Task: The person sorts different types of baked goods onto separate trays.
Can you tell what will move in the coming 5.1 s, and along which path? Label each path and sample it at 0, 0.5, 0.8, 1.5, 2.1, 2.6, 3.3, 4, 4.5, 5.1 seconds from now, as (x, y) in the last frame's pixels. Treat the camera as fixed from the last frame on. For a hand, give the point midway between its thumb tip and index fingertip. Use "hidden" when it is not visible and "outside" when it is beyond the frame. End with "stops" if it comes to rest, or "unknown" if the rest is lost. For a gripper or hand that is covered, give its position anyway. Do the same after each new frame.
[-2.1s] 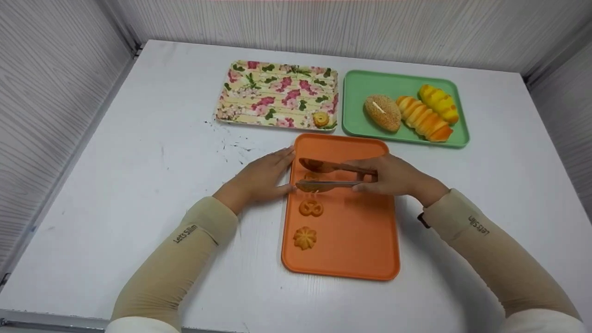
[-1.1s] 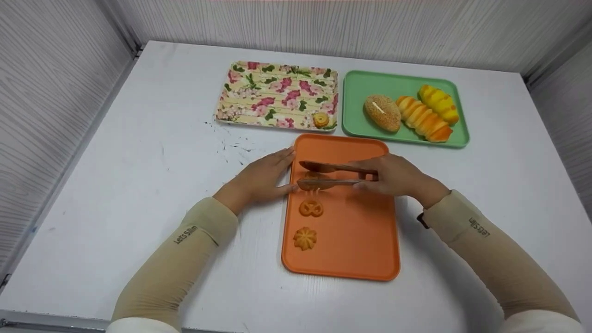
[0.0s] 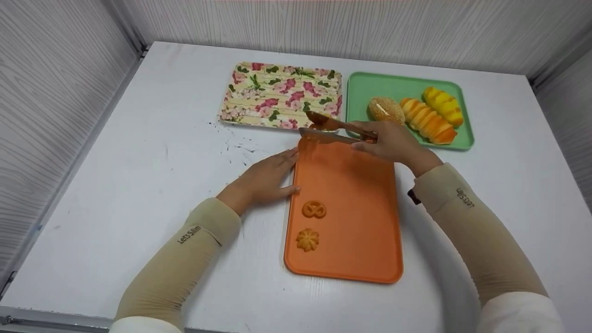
metal serving tongs: (342, 132) (335, 119) (332, 117) (327, 118) (333, 113) (340, 144) (345, 183) (344, 204) stops
dark pretzel-shaped cookie: (314, 132) (309, 117) hidden hidden (304, 120) stops
right hand: (345, 132) (336, 119) (332, 117) (329, 117) (335, 115) (344, 142) (348, 181) (348, 201) stops

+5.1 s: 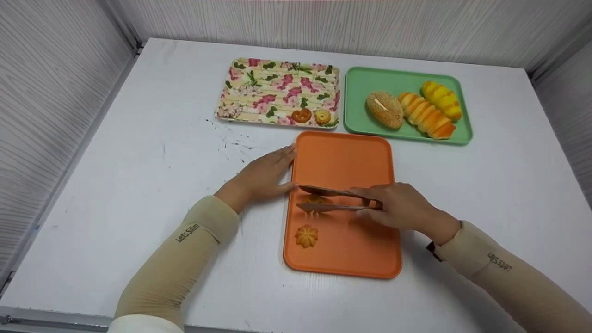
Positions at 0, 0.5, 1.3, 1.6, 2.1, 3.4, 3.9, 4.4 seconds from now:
metal serving tongs: (341, 201) (346, 171) (328, 123) (315, 116) (304, 111) (300, 110) (303, 146) (318, 176)
golden pretzel-shaped cookie: (314, 203) (316, 173) (303, 123) (289, 114) (282, 109) (278, 115) stops
right hand: (348, 198) (352, 172) (328, 122) (317, 115) (306, 111) (306, 112) (311, 143) (324, 175)

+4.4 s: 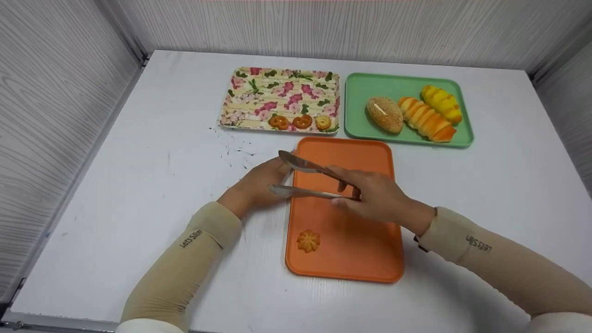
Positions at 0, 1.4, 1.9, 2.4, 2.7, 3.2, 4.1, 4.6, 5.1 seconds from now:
metal serving tongs: (318, 181) (336, 237) (340, 225) (342, 181) (344, 152) (334, 123) (337, 104) (339, 106) (341, 97)
flower-shaped cookie: (308, 240) (308, 241) (312, 230) (313, 182) (313, 151) (312, 119) (320, 103) stops
right hand: (324, 180) (344, 232) (348, 222) (351, 181) (348, 152) (336, 123) (337, 105) (337, 107) (342, 99)

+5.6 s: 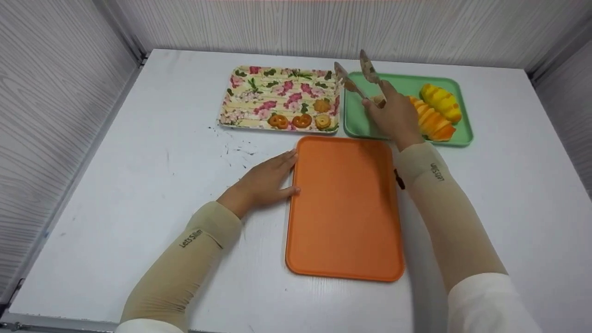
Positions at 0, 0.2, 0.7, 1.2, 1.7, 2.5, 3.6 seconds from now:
metal serving tongs: (366, 83) (382, 81) (424, 83) (458, 91) (484, 103) (499, 119) (492, 130)
right hand: (368, 85) (383, 83) (424, 83) (454, 92) (480, 104) (493, 122) (490, 128)

